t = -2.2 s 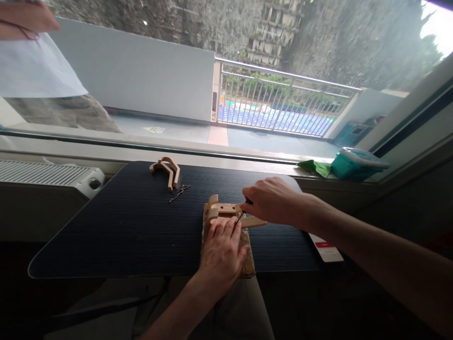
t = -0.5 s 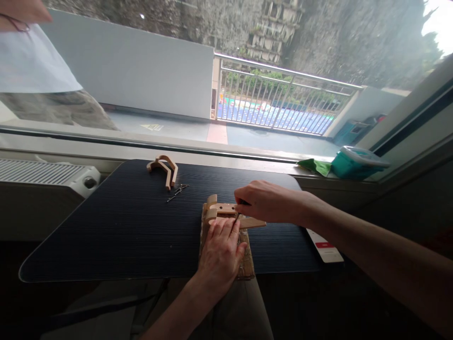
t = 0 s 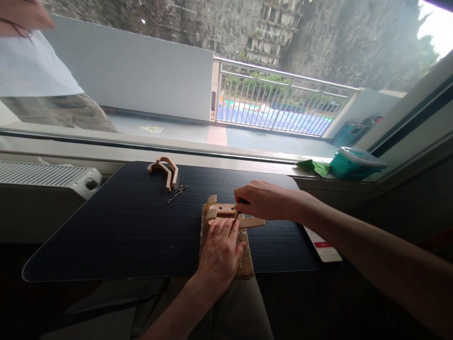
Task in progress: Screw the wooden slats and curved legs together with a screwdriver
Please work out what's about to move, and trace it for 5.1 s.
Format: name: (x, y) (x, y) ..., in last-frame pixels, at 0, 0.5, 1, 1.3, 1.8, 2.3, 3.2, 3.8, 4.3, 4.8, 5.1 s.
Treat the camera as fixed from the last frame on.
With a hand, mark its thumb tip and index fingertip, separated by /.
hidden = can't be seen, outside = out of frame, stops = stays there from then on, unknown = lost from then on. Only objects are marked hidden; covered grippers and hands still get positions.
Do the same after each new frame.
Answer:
left hand: (243, 241)/(240, 222) (244, 240)/(240, 221) (244, 241)/(240, 221) (244, 242)/(239, 221) (241, 241)/(240, 223) (233, 229)/(238, 220) (232, 234)/(238, 211) (221, 223)/(225, 221) (234, 226)/(232, 221) (237, 223)/(234, 225) (225, 225)/(232, 214)

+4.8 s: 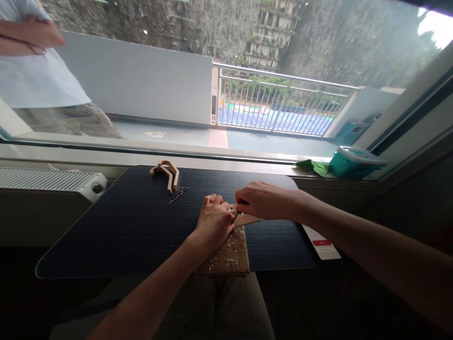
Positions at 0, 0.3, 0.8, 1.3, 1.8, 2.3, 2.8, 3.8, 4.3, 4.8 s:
left hand: (235, 221)/(232, 224) (223, 223)/(229, 213) (214, 217)/(222, 216) (211, 225)/(209, 204) (226, 242)/(231, 234) (244, 241)/(239, 221) stops
right hand: (239, 207)/(245, 211) (240, 205)/(246, 210) (239, 205)/(245, 209) (240, 205)/(245, 209) (245, 206)/(239, 207) (245, 206)/(237, 204) (239, 204)/(240, 206) (237, 204)/(245, 202) (242, 205)/(243, 203) (240, 206)/(243, 206)

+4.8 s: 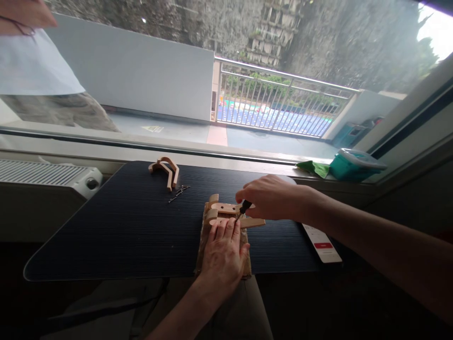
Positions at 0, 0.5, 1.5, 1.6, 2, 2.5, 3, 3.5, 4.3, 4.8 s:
left hand: (247, 241)/(240, 220) (246, 241)/(239, 220) (245, 239)/(239, 220) (246, 240)/(239, 220) (246, 241)/(240, 221) (247, 243)/(242, 222) (241, 244)/(243, 224) (241, 247)/(243, 225) stops
right hand: (246, 209)/(248, 208) (244, 208)/(247, 214) (244, 205)/(238, 205) (245, 205)/(240, 206) (246, 205)/(241, 202) (245, 208)/(241, 208) (246, 204)/(244, 206) (244, 204)/(237, 204) (248, 204)/(241, 203) (247, 199)/(243, 200)

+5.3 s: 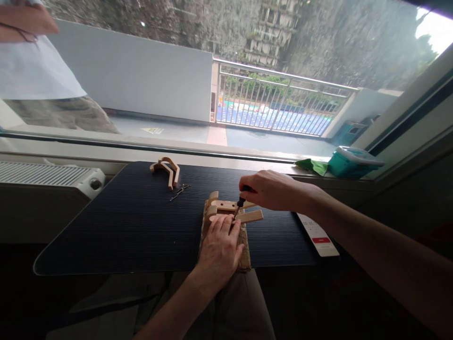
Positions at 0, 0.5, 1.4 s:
left hand: (241, 243)/(241, 220) (241, 243)/(241, 221) (211, 223)/(211, 200)

